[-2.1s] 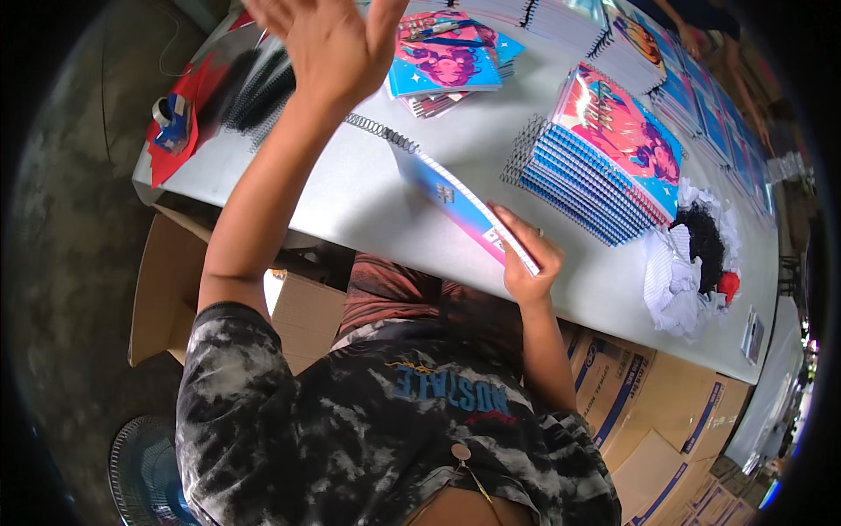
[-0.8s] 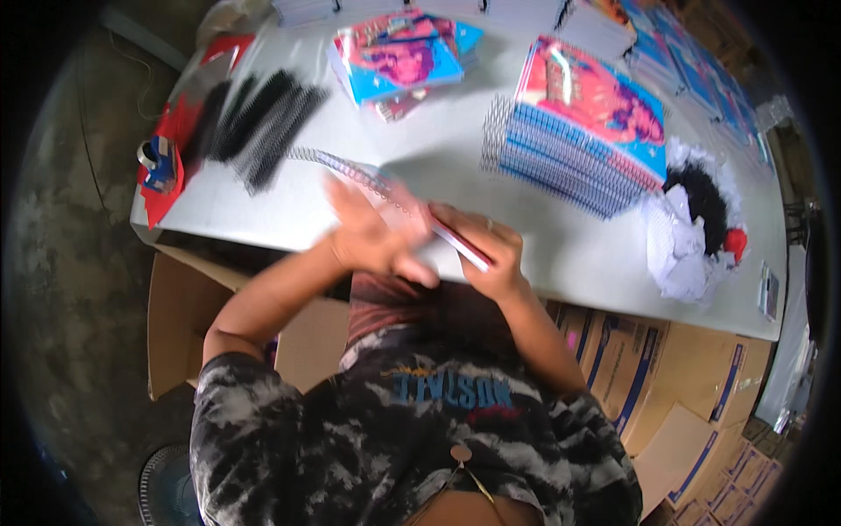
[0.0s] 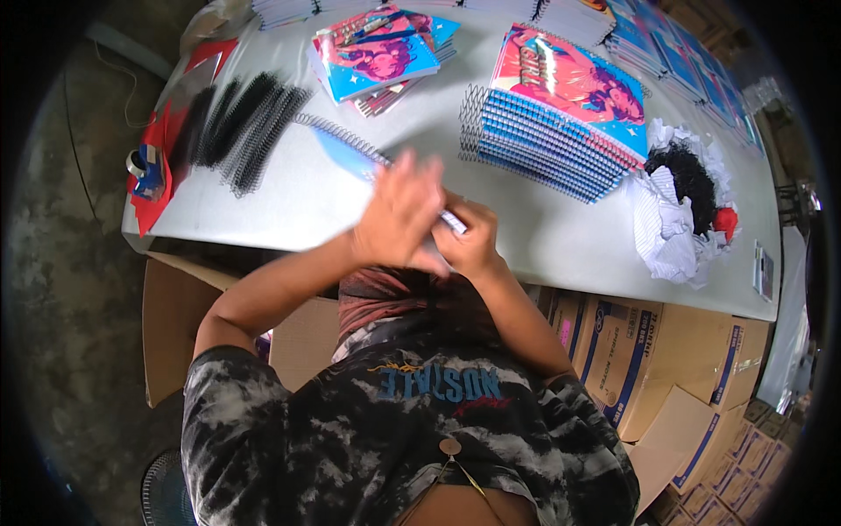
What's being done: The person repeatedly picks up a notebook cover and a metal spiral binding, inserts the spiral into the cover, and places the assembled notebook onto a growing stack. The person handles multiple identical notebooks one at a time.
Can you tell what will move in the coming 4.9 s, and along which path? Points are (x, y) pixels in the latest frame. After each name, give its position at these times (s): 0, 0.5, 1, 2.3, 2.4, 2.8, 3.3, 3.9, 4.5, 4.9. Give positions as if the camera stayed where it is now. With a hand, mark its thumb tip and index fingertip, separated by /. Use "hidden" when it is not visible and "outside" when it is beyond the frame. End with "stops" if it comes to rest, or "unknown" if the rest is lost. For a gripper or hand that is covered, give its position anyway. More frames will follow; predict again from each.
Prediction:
pink and blue Glam Girl notebook: (381, 171) (391, 177) (376, 217) (575, 85) stops
black spiral coil: (365, 149) (401, 165) (381, 153) (560, 123) stops
pink and blue Glam Girl notebook: (376, 53) (376, 53) (376, 53) (376, 53) (371, 48) outside (429, 182) (419, 182) (421, 174) (423, 170)
black spiral coil: hidden hidden hidden hidden hidden hidden hidden (244, 125) (307, 116) (325, 143)
left hand: (441, 277)/(446, 192) (441, 279)/(393, 172) (342, 155)/(352, 139) (422, 60)/(408, 39) (389, 84)/(378, 62) outside (322, 146)/(319, 128) (259, 114)/(246, 122) (296, 121)/(306, 132) (317, 139)/(321, 159)
right hand: (428, 219)/(423, 183) (388, 280)/(396, 174) (374, 170)/(377, 146) (635, 170)/(661, 160) (636, 183)/(670, 175) (525, 138)/(530, 103) (463, 202)/(464, 191) (463, 193)/(456, 168) (462, 189)/(454, 166) (466, 178)/(461, 156)

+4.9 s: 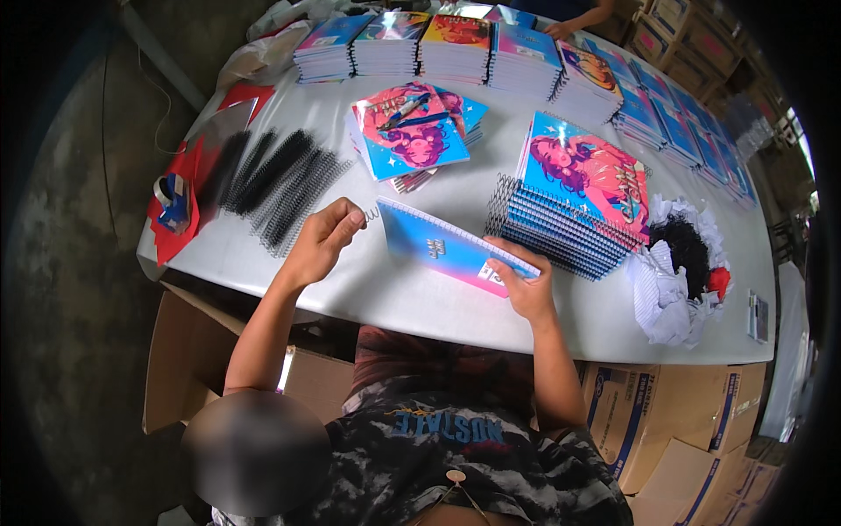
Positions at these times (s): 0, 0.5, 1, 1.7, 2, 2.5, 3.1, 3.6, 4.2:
pink and blue Glam Girl notebook: (449, 250) (448, 250) (449, 257) (436, 275) (445, 268) (447, 264) (446, 265) (428, 287) (433, 289)
black spiral coil: (365, 217) (311, 255) (368, 208) (339, 218) (337, 236) (347, 216) (352, 218) (376, 244) (408, 260)
left hand: (359, 213)/(359, 231) (363, 181)/(352, 223) (379, 232)/(381, 185) (378, 212)/(360, 155) (358, 218)/(361, 203) (358, 190)/(355, 220) (370, 240)/(382, 200) (400, 302)/(367, 220) (426, 323)/(409, 249)
right hand: (490, 260)/(487, 241) (490, 265)/(484, 244) (488, 274)/(482, 251) (485, 289)/(475, 270) (494, 277)/(490, 258) (496, 275)/(494, 255) (492, 281)/(486, 260) (469, 301)/(460, 281) (461, 297)/(449, 280)

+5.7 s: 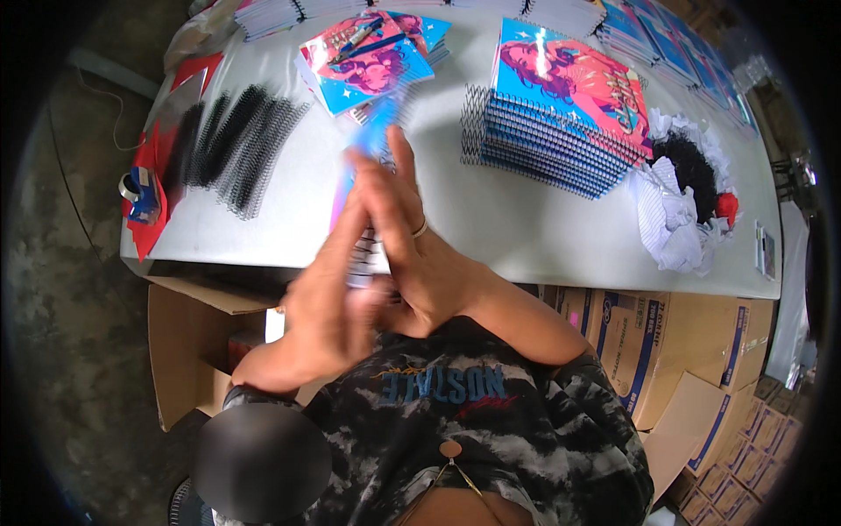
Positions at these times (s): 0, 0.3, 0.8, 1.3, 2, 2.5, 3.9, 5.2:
pink and blue Glam Girl notebook: (368, 178) (387, 243) (484, 121) (572, 80) stops
black spiral coil: (367, 243) (387, 174) (541, 72) (582, 41) stops
pink and blue Glam Girl notebook: (367, 63) (367, 63) (367, 63) (367, 63) (337, 10) (416, 195) (437, 179) (427, 212)
black spiral coil: hidden hidden hidden hidden hidden hidden (337, 141) (350, 168)
left hand: (383, 268)/(344, 183) (349, 180)/(356, 168) (421, 100)/(415, 62) (509, 59)/(495, 67) (304, 28)/(302, 9) (348, 201)/(349, 176) (345, 153)/(343, 129) (413, 287)/(400, 207)
right hand: (358, 295)/(343, 177) (385, 191)/(390, 177) (607, 137)/(643, 113) (642, 124)/(640, 117) (582, 158)/(596, 133) (453, 209)/(446, 187) (488, 192)/(484, 172) (451, 227)/(447, 201)

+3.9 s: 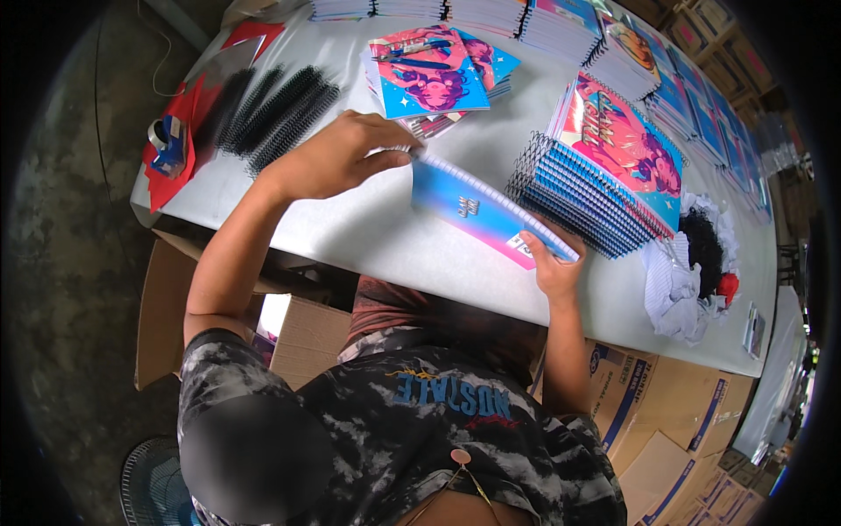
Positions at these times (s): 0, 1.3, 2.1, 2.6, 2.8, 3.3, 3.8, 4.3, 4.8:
pink and blue Glam Girl notebook: (481, 210) (470, 240) (448, 232) (424, 198) (427, 189) (439, 260) (451, 256) (637, 143) (629, 143)
black spiral coil: (401, 150) (403, 180) (367, 156) (404, 184) (414, 174) (449, 204) (487, 209) (607, 166) (599, 169)
left hand: (405, 164)/(409, 141) (435, 307)/(446, 230) (447, 275)/(443, 190) (463, 319)/(482, 259) (471, 312)/(455, 231) (411, 182)/(418, 173) (443, 192)/(439, 158) (578, 114)/(561, 95) (544, 100)/(530, 104)
right hand: (524, 234)/(526, 214) (486, 259)/(490, 235) (464, 246)/(465, 216) (449, 248)/(455, 208) (438, 246)/(450, 197) (438, 183)/(438, 186) (459, 197)/(471, 179) (667, 210)/(680, 209) (672, 208)/(678, 208)

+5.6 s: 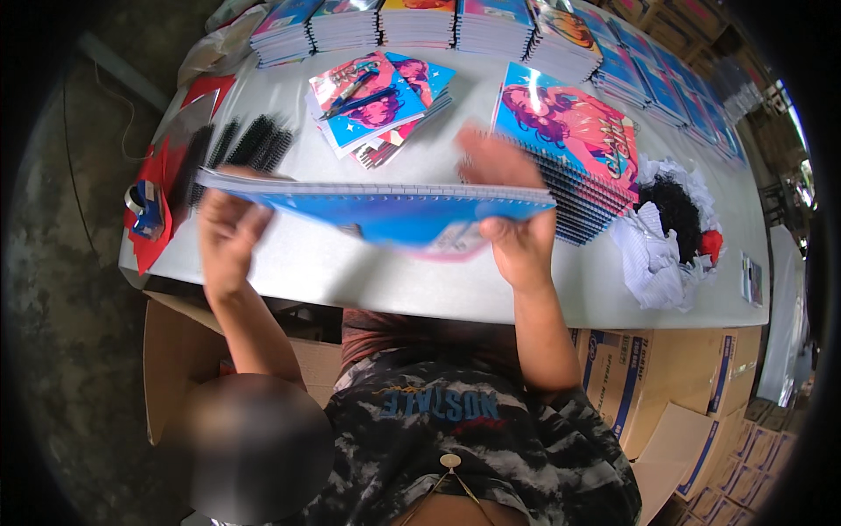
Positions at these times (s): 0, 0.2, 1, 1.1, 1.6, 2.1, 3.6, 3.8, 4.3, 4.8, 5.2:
pink and blue Glam Girl notebook: (388, 214) (413, 239) (426, 233) (428, 231) (442, 217) (440, 217) (413, 266) (406, 262) (412, 253) (374, 240) (382, 218)
black spiral coil: hidden hidden (263, 165) (265, 165) (343, 176) (298, 235) (365, 235) (346, 230) (369, 219) (335, 208) (376, 210)
left hand: (271, 202)/(266, 172) (344, 241)/(343, 215) (288, 172)/(277, 172) (287, 171)/(277, 170) (327, 183)/(337, 183) (340, 159)/(335, 197) (398, 291)/(360, 214) (390, 291)/(348, 221) (421, 331)/(426, 259) (439, 319)/(424, 224) (440, 328)/(405, 258)
right hand: (474, 206)/(483, 153) (446, 255)/(442, 234) (470, 249)/(463, 228) (473, 245)/(467, 225) (482, 232)/(481, 209) (481, 233)/(474, 212) (435, 282)/(430, 258) (439, 283)/(432, 258) (443, 263)/(432, 243) (413, 278)/(409, 239) (403, 271)/(399, 222)

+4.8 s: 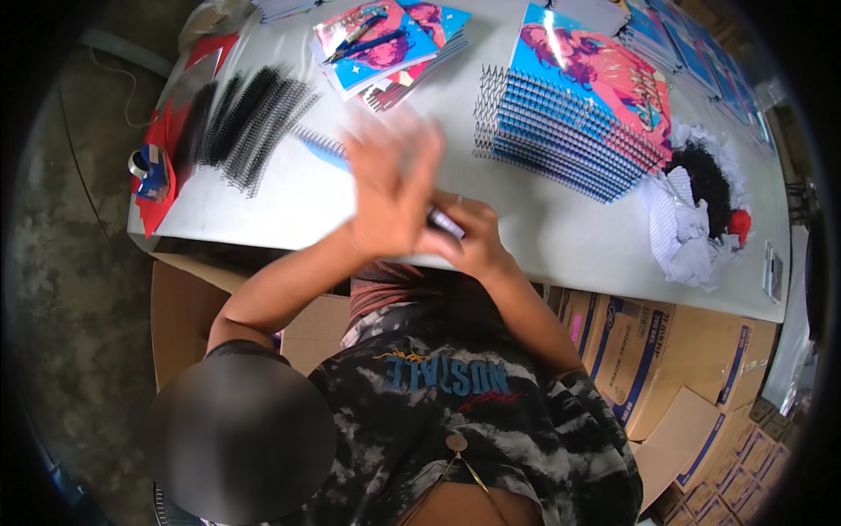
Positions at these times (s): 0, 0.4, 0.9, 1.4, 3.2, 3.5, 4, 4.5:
pink and blue Glam Girl notebook: (381, 184) (387, 159) (387, 222) (397, 222) (599, 71) stops
black spiral coil: (335, 149) (381, 150) (401, 158) (435, 171) (609, 34) stops
pink and blue Glam Girl notebook: (376, 45) (376, 45) (376, 45) (376, 45) (381, 38) (341, 35) (445, 180) (433, 171)
left hand: (449, 271)/(433, 163) (450, 281)/(410, 200) (353, 163)/(363, 149) (373, 160)/(374, 151) (351, 57)/(358, 45) (203, 97)/(208, 77) (373, 190)/(376, 170) (254, 109)/(244, 120)
right hand: (422, 225)/(418, 182) (410, 216)/(404, 161) (382, 177)/(387, 166) (390, 176)/(413, 159) (665, 218)/(679, 203) (510, 193)/(544, 105) (482, 191)/(492, 178) (483, 183)/(481, 161)

